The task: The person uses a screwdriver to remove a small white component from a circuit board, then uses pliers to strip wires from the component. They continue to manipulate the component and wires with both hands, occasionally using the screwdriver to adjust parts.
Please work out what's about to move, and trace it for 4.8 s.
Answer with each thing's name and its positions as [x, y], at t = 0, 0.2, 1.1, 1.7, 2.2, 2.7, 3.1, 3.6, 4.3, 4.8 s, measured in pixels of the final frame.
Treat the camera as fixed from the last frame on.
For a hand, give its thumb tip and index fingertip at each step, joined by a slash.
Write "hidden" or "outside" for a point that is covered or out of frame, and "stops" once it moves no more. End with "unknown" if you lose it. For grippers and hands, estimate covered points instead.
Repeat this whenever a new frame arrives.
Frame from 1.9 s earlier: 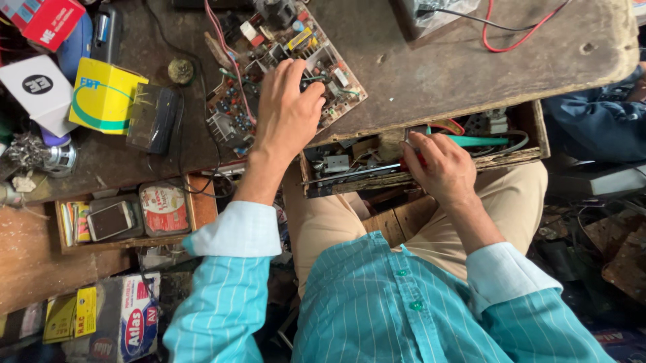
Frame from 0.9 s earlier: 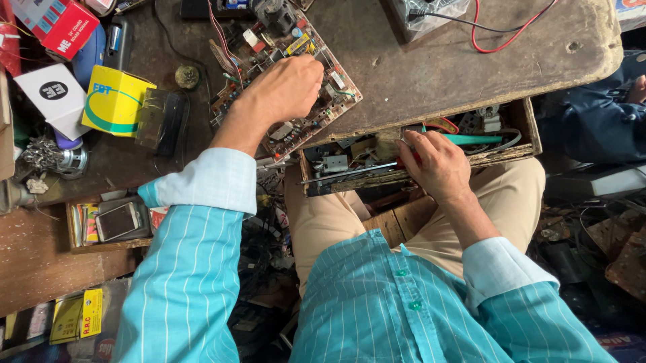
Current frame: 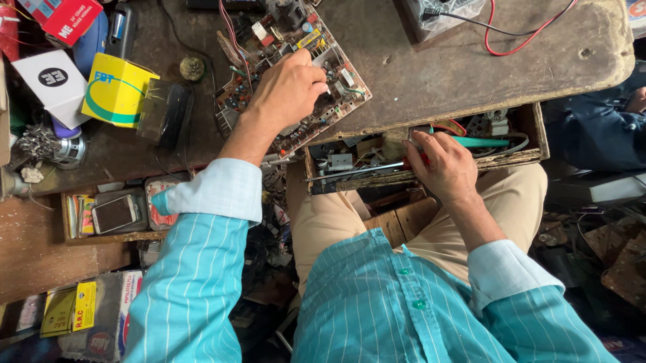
small white cube component: hidden hidden hidden [409, 165] [405, 117] [380, 102] [360, 90] hidden hidden [402, 117]
brown circuit board: [289, 79] [288, 79] [284, 103] [284, 103] [284, 103] [283, 107] [277, 106] stops
left hand: [324, 87]/[323, 83] [329, 88]/[319, 87] [295, 181]/[291, 166] [279, 230]/[277, 221] [265, 241]/[263, 231] [266, 255]/[264, 246] [273, 196]/[268, 187] [336, 124]/[316, 84] [345, 146]/[315, 71] [346, 145]/[319, 67]
right hand: [408, 145]/[415, 136] [407, 145]/[415, 136] [421, 143]/[423, 130] [399, 177]/[406, 155] [393, 124]/[399, 105] [346, 104]/[339, 81] [341, 103]/[341, 92] [338, 118]/[333, 101] [347, 119]/[347, 112] [364, 108]/[366, 104]

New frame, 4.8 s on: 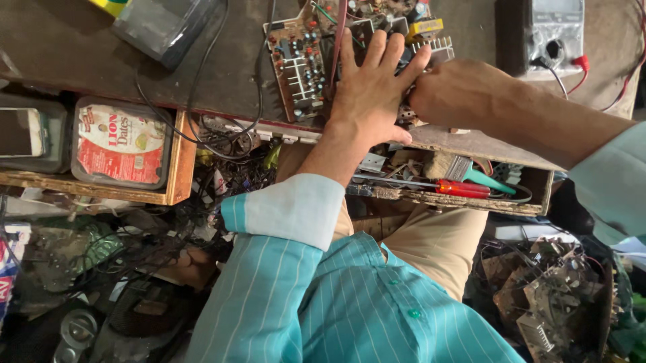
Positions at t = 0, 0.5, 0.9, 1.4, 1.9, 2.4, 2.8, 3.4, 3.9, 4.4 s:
pliers with red and yellow grips: hidden hidden hidden hidden hidden [526, 189] [526, 189] [478, 236] [596, 247] [560, 265]
small black component with metal pins: hidden hidden hidden [503, 169] [499, 170] [502, 158] [418, 185] [440, 193] [445, 199] [459, 194]
wooden tool drawer: [444, 182] [444, 182] [444, 182] [444, 182] [444, 182] [472, 191] [469, 206] [458, 217] stops
brown circuit board: [355, 63] [358, 67] [390, 52] [401, 78] stops
left hand: [404, 143]/[426, 45] [403, 145]/[424, 43] [417, 143]/[457, 40] [505, 183]/[498, 153] [494, 176]/[492, 160] [484, 156]/[493, 153] [406, 183]/[409, 177] [434, 201]/[433, 185] [439, 201]/[445, 187] [452, 195]/[457, 189]
right hand: [438, 110]/[441, 107] [466, 113]/[465, 108] [561, 138]/[559, 123] [502, 182]/[502, 156] [505, 191]/[520, 150] [453, 232]/[461, 212] [438, 259]/[440, 249] [466, 236]/[473, 226] [576, 255]/[577, 239] [558, 268]/[527, 233]

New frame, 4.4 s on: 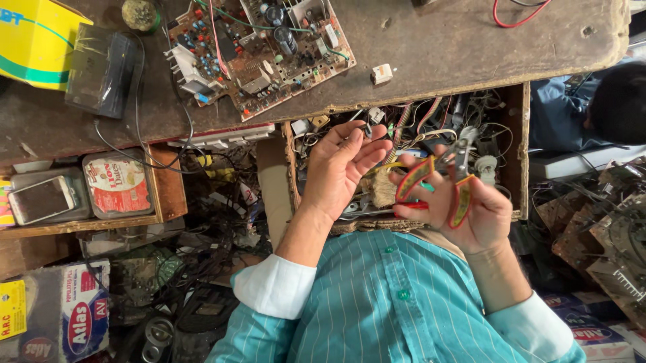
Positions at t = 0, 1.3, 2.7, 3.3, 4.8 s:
pliers with red and yellow grips: [449, 173] [421, 164] [420, 178] [420, 166] [397, 160]
small black component with metal pins: [365, 130] [386, 150] [397, 163] [396, 150] hidden
left hand: [356, 133]/[364, 126] [377, 152]/[380, 146] [391, 167]/[393, 162] [391, 153]/[394, 147] [419, 179]/[408, 160]
right hand: [477, 181]/[438, 150] [431, 202]/[447, 141] [427, 215]/[434, 147] [426, 205]/[433, 134] [397, 185]/[387, 172]

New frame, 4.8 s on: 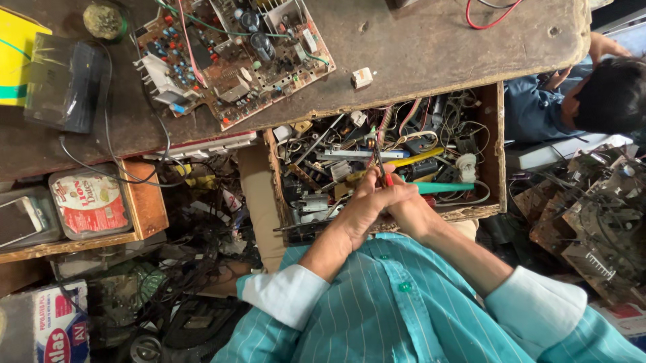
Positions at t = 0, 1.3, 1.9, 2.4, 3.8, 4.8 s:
pliers with red and yellow grips: [383, 171] [369, 164] [368, 163] [415, 188] [406, 181] [406, 181]
small white cube component: [362, 78] [362, 78] [362, 78] [362, 78] [362, 78] [351, 109]
small black component with metal pins: hidden hidden hidden hidden [315, 166] [263, 183]
left hand: [407, 191]/[394, 170] [387, 171]/[384, 173] [389, 169]/[385, 171] [368, 161]/[364, 146] [304, 170]/[309, 163] [256, 185]/[258, 175]
right hand: [384, 196]/[374, 182] [373, 186]/[357, 190] [371, 186]/[360, 195] [408, 222]/[423, 174] [424, 215]/[417, 203] [356, 123]/[347, 98]

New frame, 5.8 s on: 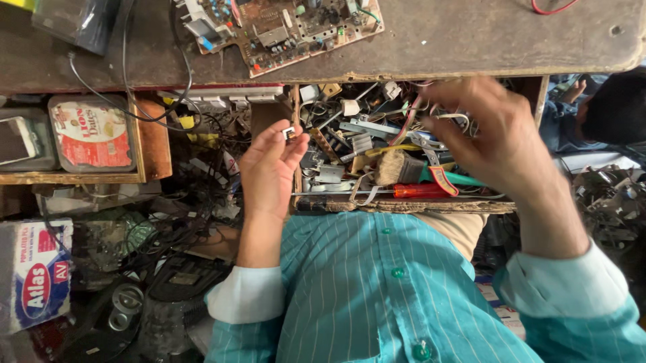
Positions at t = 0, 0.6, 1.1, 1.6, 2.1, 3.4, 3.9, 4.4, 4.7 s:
red-handled screwdriver: [390, 192] [390, 191] [392, 192] [396, 181] [479, 187] [481, 133] [471, 112] [493, 107] [485, 122]
small black component with metal pins: [289, 133] [345, 122] [354, 127] [359, 123] [313, 116] [438, 58] [434, 54] [434, 67] [430, 80]
left hand: [280, 136]/[286, 125] [337, 126]/[345, 111] [346, 129]/[352, 108] [350, 126]/[358, 110] [311, 122]/[303, 103] [440, 66]/[440, 44] [433, 66]/[430, 48] [430, 79]/[427, 66] [427, 90]/[422, 79]
right hand: [424, 124]/[430, 96] [422, 205]/[423, 188] [400, 210]/[418, 183] [412, 195]/[419, 181] [519, 210]/[530, 186] [486, 167]/[480, 164] [489, 176]/[492, 142] [501, 178]/[515, 143] [491, 183]/[506, 154]

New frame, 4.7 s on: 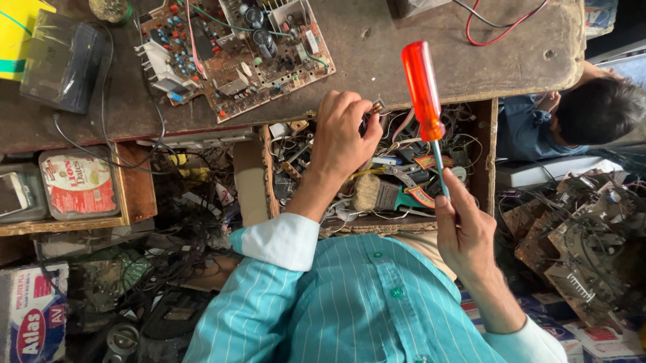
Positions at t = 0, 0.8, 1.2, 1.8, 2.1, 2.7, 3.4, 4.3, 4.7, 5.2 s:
red-handled screwdriver: [434, 141] [421, 157] [412, 150] [412, 148] [420, 154] [412, 150] [417, 128] [427, 128] [416, 129] [392, 131]
small black component with metal pins: [376, 107] [365, 113] [368, 113] [368, 112] [355, 115] [351, 108] stops
left hand: [375, 116]/[368, 107] [366, 122]/[358, 114] [367, 120]/[359, 111] [368, 120]/[359, 112] [355, 120]/[358, 122] [346, 114]/[351, 116] stops
right hand: [442, 199]/[450, 171] [431, 205]/[434, 178] [428, 206]/[427, 178] [430, 198]/[431, 168] [437, 205]/[439, 176] [431, 202]/[432, 173] [436, 182]/[434, 152] [439, 185]/[434, 152] [436, 179]/[433, 150] [430, 189]/[414, 157]

